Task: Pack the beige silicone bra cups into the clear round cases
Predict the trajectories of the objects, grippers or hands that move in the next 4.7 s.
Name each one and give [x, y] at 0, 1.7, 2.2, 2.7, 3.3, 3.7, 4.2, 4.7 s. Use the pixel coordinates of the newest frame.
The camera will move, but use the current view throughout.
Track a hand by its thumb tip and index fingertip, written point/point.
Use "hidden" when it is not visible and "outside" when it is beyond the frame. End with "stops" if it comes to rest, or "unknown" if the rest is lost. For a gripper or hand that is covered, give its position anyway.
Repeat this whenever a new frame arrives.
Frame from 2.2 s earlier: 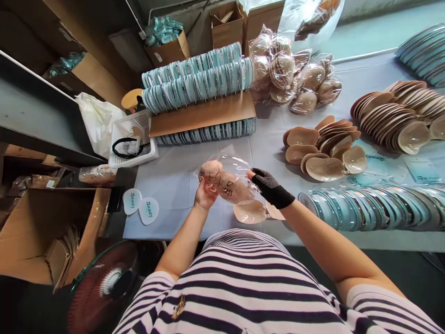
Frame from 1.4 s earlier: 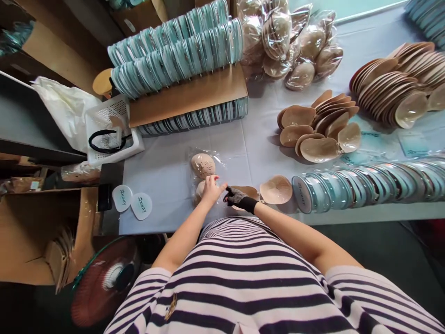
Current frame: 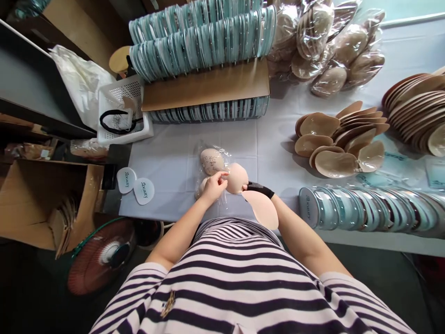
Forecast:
clear plastic bag of beige bra cups: [213, 170] [214, 180] [217, 177] [219, 181] [217, 176] [226, 163] [230, 182] [230, 188]
left hand: [225, 182]/[228, 175] [234, 209]/[236, 203] [227, 195]/[222, 178] [230, 154]/[233, 146] [225, 142]/[226, 145] [193, 127]/[193, 129] [192, 197]/[195, 198] [210, 208]/[204, 197]

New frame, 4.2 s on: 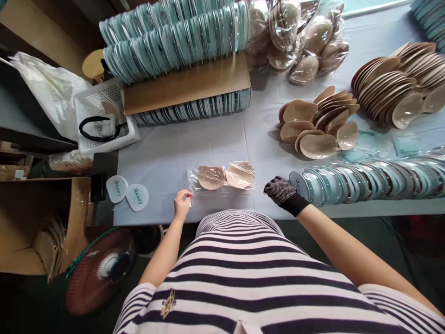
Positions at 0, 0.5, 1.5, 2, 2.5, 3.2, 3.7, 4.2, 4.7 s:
clear plastic bag of beige bra cups: [224, 176] [225, 182] [226, 186] [226, 186] [229, 185] [229, 185] [230, 186] [230, 185] [227, 172]
left hand: [189, 196]/[191, 196] [207, 204]/[200, 195] [180, 218]/[180, 208] [188, 210]/[191, 210] [198, 218]/[201, 218] [196, 214]/[200, 209] [191, 214]/[196, 210] [195, 220]/[201, 215] [158, 180]/[161, 180]
right hand: [269, 192]/[266, 196] [246, 201]/[247, 192] [270, 198]/[267, 192] [261, 195]/[258, 197] [265, 196]/[262, 197] [263, 190]/[263, 189] [266, 192]/[266, 191] [269, 190]/[272, 191] [279, 159]/[278, 157]

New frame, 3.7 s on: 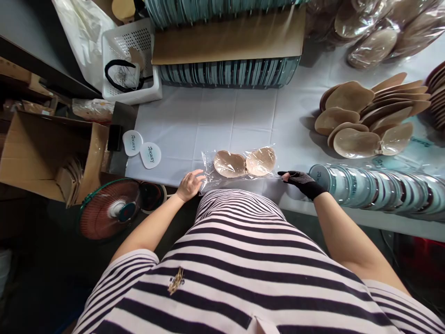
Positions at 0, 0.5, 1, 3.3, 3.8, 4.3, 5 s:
clear plastic bag of beige bra cups: [243, 166] [244, 165] [247, 148] [256, 145] [257, 146] [258, 147] [252, 157]
left hand: [200, 182]/[205, 180] [204, 187]/[210, 184] [179, 135]/[182, 137] [210, 152]/[211, 145] [218, 153]/[216, 153] [201, 144]/[202, 147] [206, 143]/[204, 147]
right hand: [283, 178]/[282, 178] [286, 177]/[288, 179] [315, 141]/[314, 139] unknown

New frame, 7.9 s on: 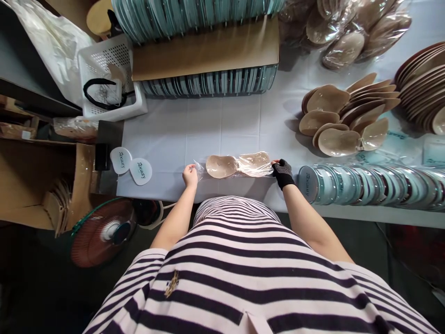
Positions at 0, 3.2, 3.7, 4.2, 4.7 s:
stack of clear round cases with teal inserts: [423, 186] [423, 186] [423, 186] outside [434, 185]
left hand: [194, 168]/[196, 165] [335, 242]/[352, 243] [404, 192]/[412, 188] [438, 207]/[443, 179] outside
right hand: [271, 162]/[272, 162] [347, 248]/[323, 230] outside outside/[441, 187] outside

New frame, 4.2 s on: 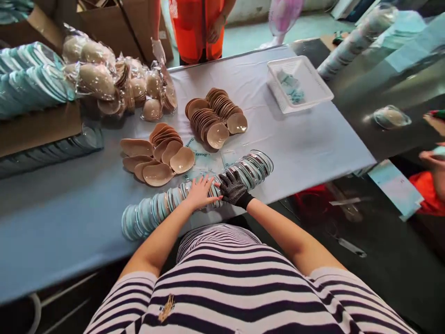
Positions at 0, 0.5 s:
left hand: [215, 200]/[213, 179] [252, 205]/[246, 182]
right hand: [217, 198]/[215, 185] [261, 147]/[263, 140]

